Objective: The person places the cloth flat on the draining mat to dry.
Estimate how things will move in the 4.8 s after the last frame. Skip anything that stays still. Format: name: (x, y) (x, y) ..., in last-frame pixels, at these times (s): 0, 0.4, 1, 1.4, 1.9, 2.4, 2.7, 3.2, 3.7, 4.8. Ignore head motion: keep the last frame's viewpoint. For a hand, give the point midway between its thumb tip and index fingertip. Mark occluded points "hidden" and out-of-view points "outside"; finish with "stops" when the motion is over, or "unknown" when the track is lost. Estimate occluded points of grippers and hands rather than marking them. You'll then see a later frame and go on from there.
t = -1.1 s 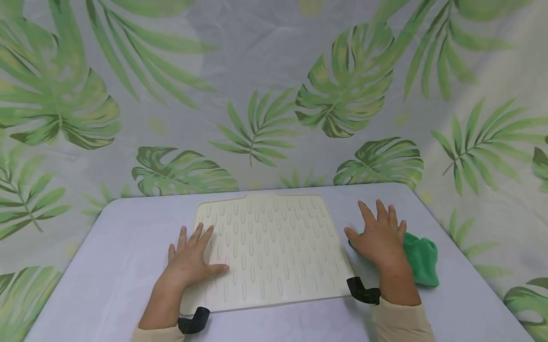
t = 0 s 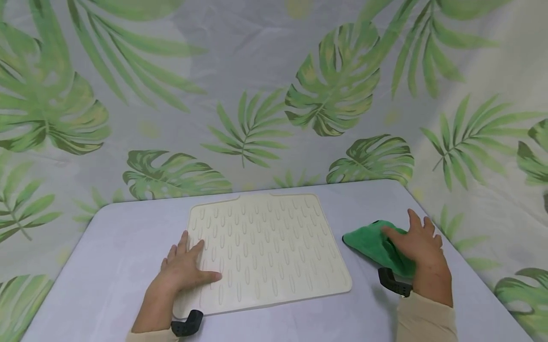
green cloth with black trim: (384, 247) (384, 247) (380, 247) (373, 245) (366, 242) (363, 241) (371, 238) (378, 224) (383, 220) (371, 213)
right hand: (401, 216) (411, 217) (377, 222) (370, 229) (365, 229) (366, 229) (374, 225) (382, 211) (387, 205) (379, 198)

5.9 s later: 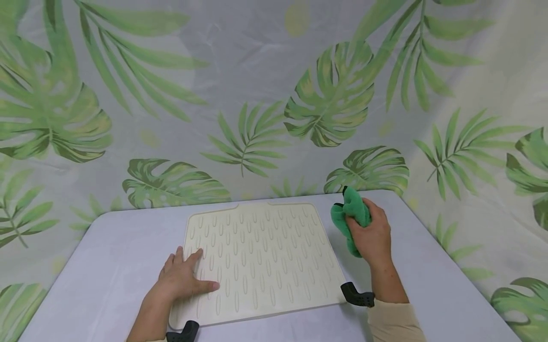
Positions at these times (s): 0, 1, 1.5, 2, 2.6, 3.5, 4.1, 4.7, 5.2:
green cloth with black trim: (350, 218) (335, 218) (328, 219) (322, 219) (312, 222) (296, 232) (293, 233) (290, 240) (289, 243)
right hand: (356, 206) (341, 207) (335, 208) (328, 209) (319, 212) (301, 221) (297, 223) (294, 227) (294, 230)

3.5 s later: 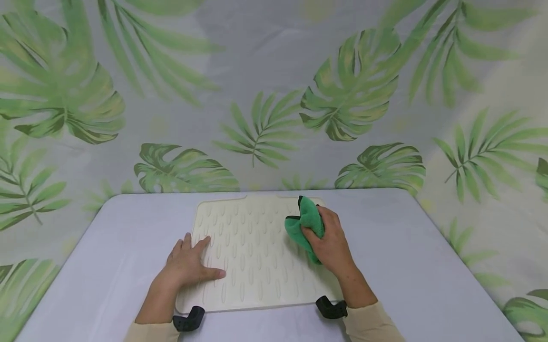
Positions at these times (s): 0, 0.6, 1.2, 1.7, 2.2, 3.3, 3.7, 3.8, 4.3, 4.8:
green cloth with black trim: (306, 227) (302, 228) (298, 235) (298, 238) (295, 241) (285, 242) stops
right hand: (311, 216) (307, 218) (304, 222) (304, 225) (303, 233) (289, 235) stops

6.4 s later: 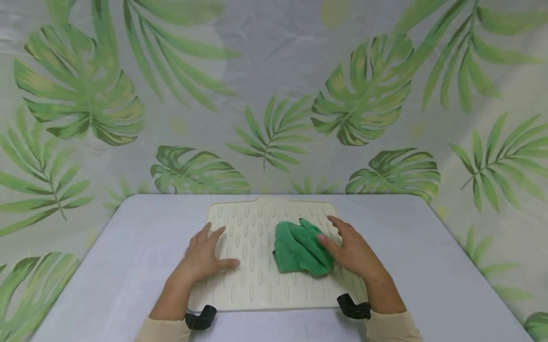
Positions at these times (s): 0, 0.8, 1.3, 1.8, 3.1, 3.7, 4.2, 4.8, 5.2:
left hand: (236, 244) (253, 239) (264, 245) (275, 257) (286, 263) (283, 263) (278, 258) (270, 252) (264, 248)
right hand: (327, 225) (334, 226) (334, 228) (334, 231) (325, 247) (323, 241) (327, 242) (334, 241) (336, 241)

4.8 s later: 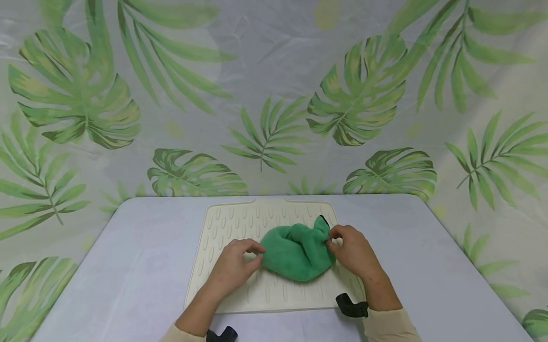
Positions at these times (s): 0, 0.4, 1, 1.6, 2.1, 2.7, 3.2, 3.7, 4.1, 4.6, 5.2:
green cloth with black trim: (297, 251) (296, 249) (295, 249) (294, 248) (294, 249) (294, 254) (294, 257) (292, 257) (288, 254) (283, 252) (278, 254)
left hand: (267, 253) (262, 250) (257, 248) (251, 247) (251, 246) (259, 240) (262, 255) (255, 251) (247, 245) (238, 239) (232, 237)
right hand: (331, 241) (333, 242) (337, 243) (340, 247) (339, 250) (333, 228) (330, 237) stops

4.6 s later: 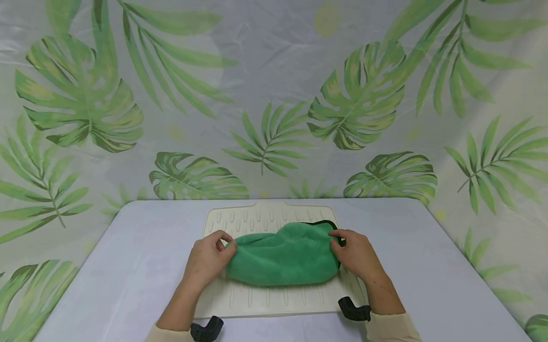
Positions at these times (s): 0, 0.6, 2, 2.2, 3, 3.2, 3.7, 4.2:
left hand: (239, 242) (233, 239) (247, 246) (243, 242) (229, 235) (231, 236) (236, 238) (227, 236)

